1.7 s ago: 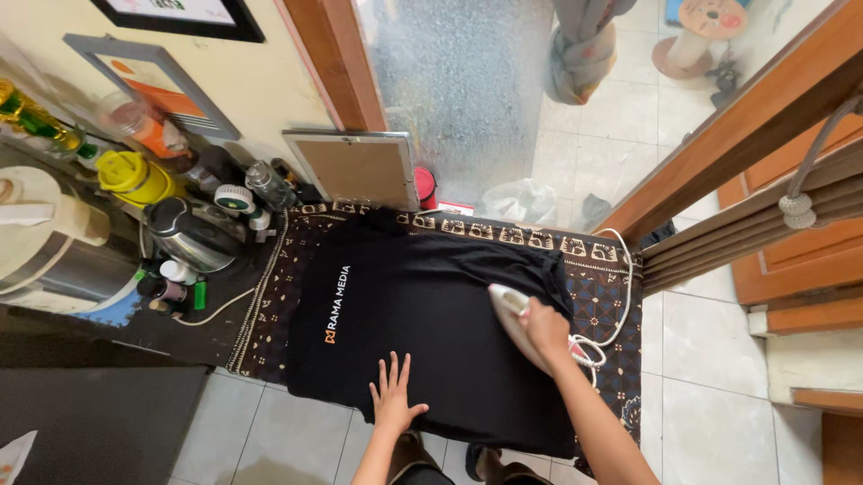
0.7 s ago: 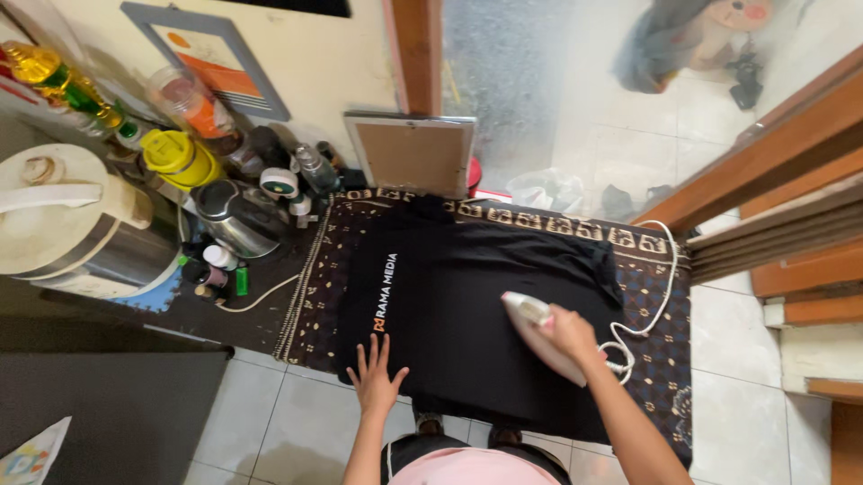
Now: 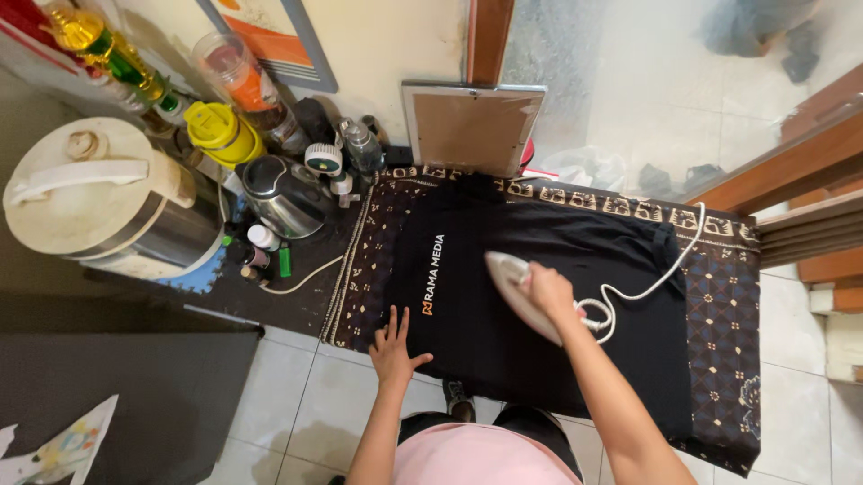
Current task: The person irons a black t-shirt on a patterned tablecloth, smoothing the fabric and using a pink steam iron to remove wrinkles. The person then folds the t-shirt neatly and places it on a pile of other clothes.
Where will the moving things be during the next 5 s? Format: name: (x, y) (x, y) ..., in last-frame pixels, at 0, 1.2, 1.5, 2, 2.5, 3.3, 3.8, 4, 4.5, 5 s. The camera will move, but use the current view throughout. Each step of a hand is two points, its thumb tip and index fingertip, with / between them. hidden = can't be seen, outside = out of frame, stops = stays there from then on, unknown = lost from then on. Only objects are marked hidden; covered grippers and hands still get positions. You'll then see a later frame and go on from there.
pink and white steam iron: (530, 296) (515, 340) (561, 316) (561, 352) (590, 361) (720, 322) (724, 307) (741, 308) (737, 321) (737, 321)
left hand: (431, 359)/(406, 307) (419, 366)/(411, 308) (421, 365)/(412, 307) (420, 360)/(412, 303) (419, 355)/(412, 304) (524, 372)/(522, 338) (483, 386)/(477, 363) (454, 384)/(438, 360) (419, 359)/(373, 343) (417, 388)/(413, 402)
right hand: (511, 281)/(531, 277) (498, 334)/(517, 327) (545, 299)/(566, 300) (561, 348)/(567, 339) (587, 350)/(597, 336) (723, 299)/(746, 312) (728, 286)/(760, 280) (724, 326)/(742, 312) (673, 420)/(699, 416) (668, 415)/(689, 425)

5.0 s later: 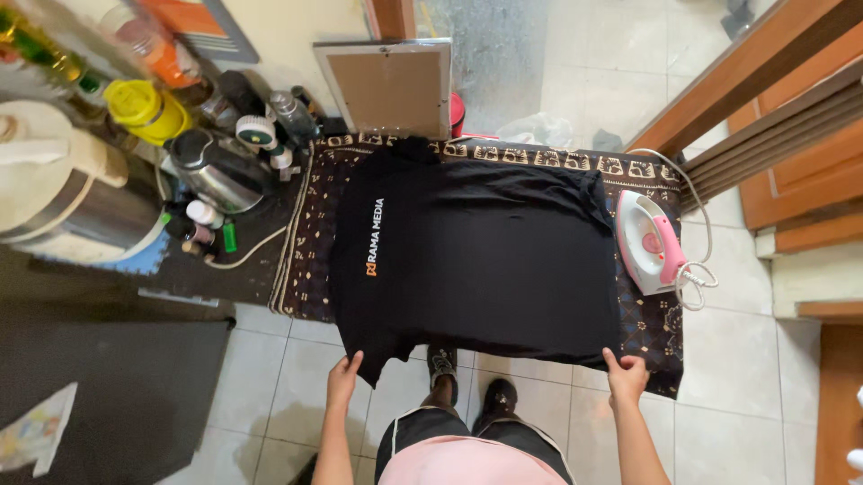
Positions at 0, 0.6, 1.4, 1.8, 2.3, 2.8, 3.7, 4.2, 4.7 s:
black t-shirt with logo: (475, 263) (477, 278) (493, 305) (496, 283) (486, 277) (484, 278) (502, 278) (496, 246) (494, 184)
left hand: (363, 346)/(363, 361) (331, 377)/(333, 377) (341, 407)/(355, 384) (330, 330)/(352, 309) (343, 293)/(340, 284) (347, 330)/(340, 329) (268, 258)/(259, 240) (282, 179)/(278, 173) (286, 202)/(283, 193)
right hand: (603, 344)/(623, 351) (645, 366)/(657, 354) (667, 404)/(648, 382) (652, 345)/(659, 350) (621, 327)/(634, 326) (625, 345)/(631, 335) (736, 299)/(747, 284) (714, 227)/(720, 220) (692, 253)/(700, 243)

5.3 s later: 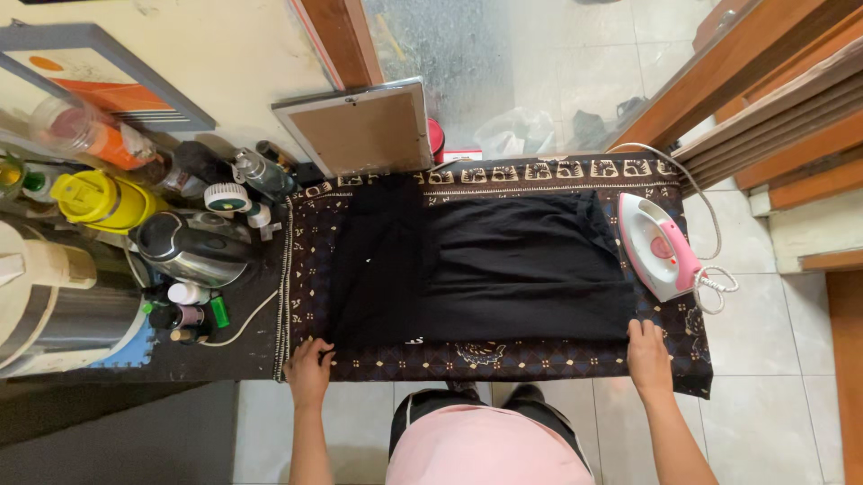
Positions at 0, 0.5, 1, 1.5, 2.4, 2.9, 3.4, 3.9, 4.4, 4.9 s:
black t-shirt with logo: (479, 269) (478, 270) (478, 270) (478, 270) (486, 261) (496, 246) (497, 246) (483, 260) (478, 260) (471, 266)
left hand: (329, 355)/(328, 348) (438, 339)/(442, 311) (451, 346)/(449, 312) (449, 337)/(449, 311) (618, 267)/(603, 246) (622, 238)/(622, 234) (587, 237)/(590, 229) (453, 195)/(451, 187) (441, 195)/(439, 182) (468, 310)/(473, 297)
right hand: (635, 339)/(633, 333) (485, 341)/(486, 305) (580, 320)/(600, 292) (526, 297)/(527, 281) (601, 199)/(583, 191) (620, 165)/(610, 158) (599, 167)/(598, 161) (598, 182)/(597, 169) (611, 180)/(614, 158) (655, 208)/(671, 209)

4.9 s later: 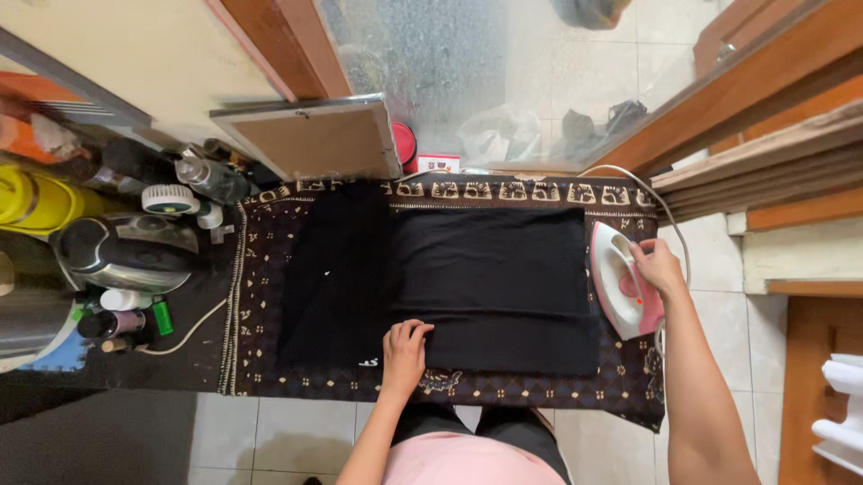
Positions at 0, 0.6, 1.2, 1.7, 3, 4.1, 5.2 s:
pink and white steam iron: (626, 282) (595, 312) (491, 347) (457, 338) (450, 337) (494, 350) (437, 344)
left hand: (422, 339)/(428, 326) (415, 315)/(415, 307) (377, 349)/(376, 334) (348, 371)/(323, 352) (391, 399)/(379, 362) (419, 396)/(396, 372) (307, 376)/(293, 352)
right hand: (627, 243)/(643, 243) (594, 317)/(619, 305) (471, 361)/(480, 339) (430, 348)/(446, 325) (426, 346)/(441, 326) (477, 365)/(485, 339) (420, 349)/(423, 317)

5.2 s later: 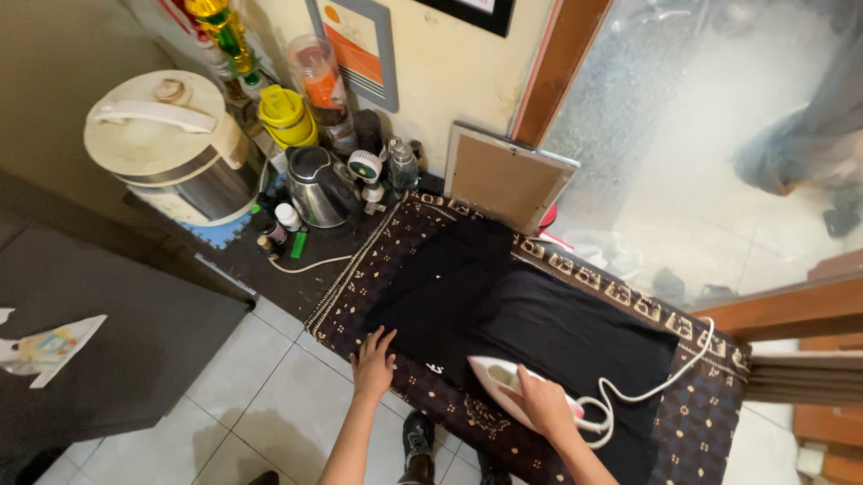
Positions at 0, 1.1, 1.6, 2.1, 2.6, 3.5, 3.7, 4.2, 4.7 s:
pink and white steam iron: (520, 395) (534, 403) (525, 392) (628, 455) (726, 424) (773, 378) (749, 384) stops
left hand: (393, 358)/(394, 332) (445, 406)/(440, 379) (455, 420)/(448, 392) (501, 416)/(491, 385) (524, 422)/(523, 384) (483, 306)/(482, 278) (501, 283)/(499, 252) (545, 256)/(547, 218) (516, 278)/(516, 242)
right hand: (504, 390)/(520, 365) (515, 399)/(532, 386) (506, 385)/(522, 370) (611, 452)/(624, 426) (724, 394)/(750, 411) (763, 343)/(816, 341) (696, 310)/(731, 287) (622, 267)/(655, 231) (612, 277)/(633, 243)

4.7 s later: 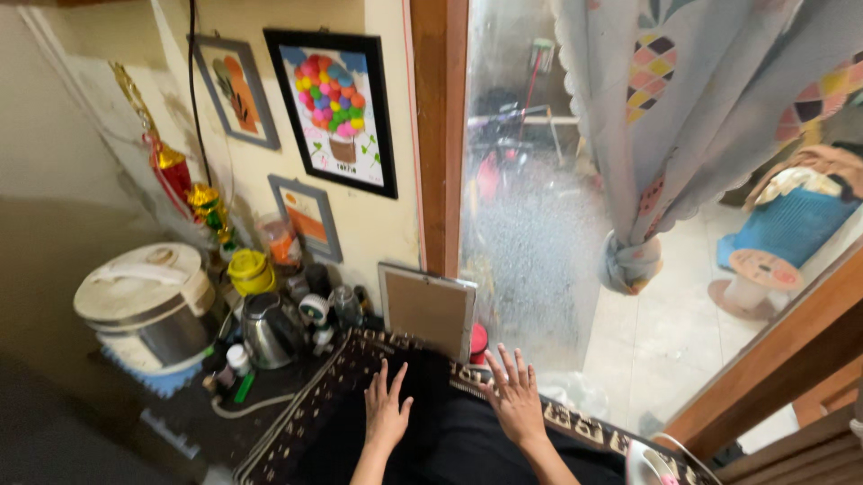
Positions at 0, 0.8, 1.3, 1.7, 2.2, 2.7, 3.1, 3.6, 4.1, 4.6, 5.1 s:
black t-shirt with logo: (452, 438) (452, 438) (409, 433) (411, 448) (430, 462) (441, 477) outside stops
left hand: (410, 401)/(403, 364) (383, 484)/(384, 451) (322, 437)/(350, 444) (335, 453)/(337, 436) (354, 436)/(348, 432) (343, 434)/(343, 421) outside/(391, 468) outside/(394, 469) outside/(395, 475) (333, 474)/(316, 483) (323, 466)/(315, 480)
right hand: (482, 387)/(490, 353) (446, 415)/(461, 404) (362, 446)/(362, 429) outside/(344, 475) outside/(372, 470) outside/(394, 467) outside outside outside outside outside

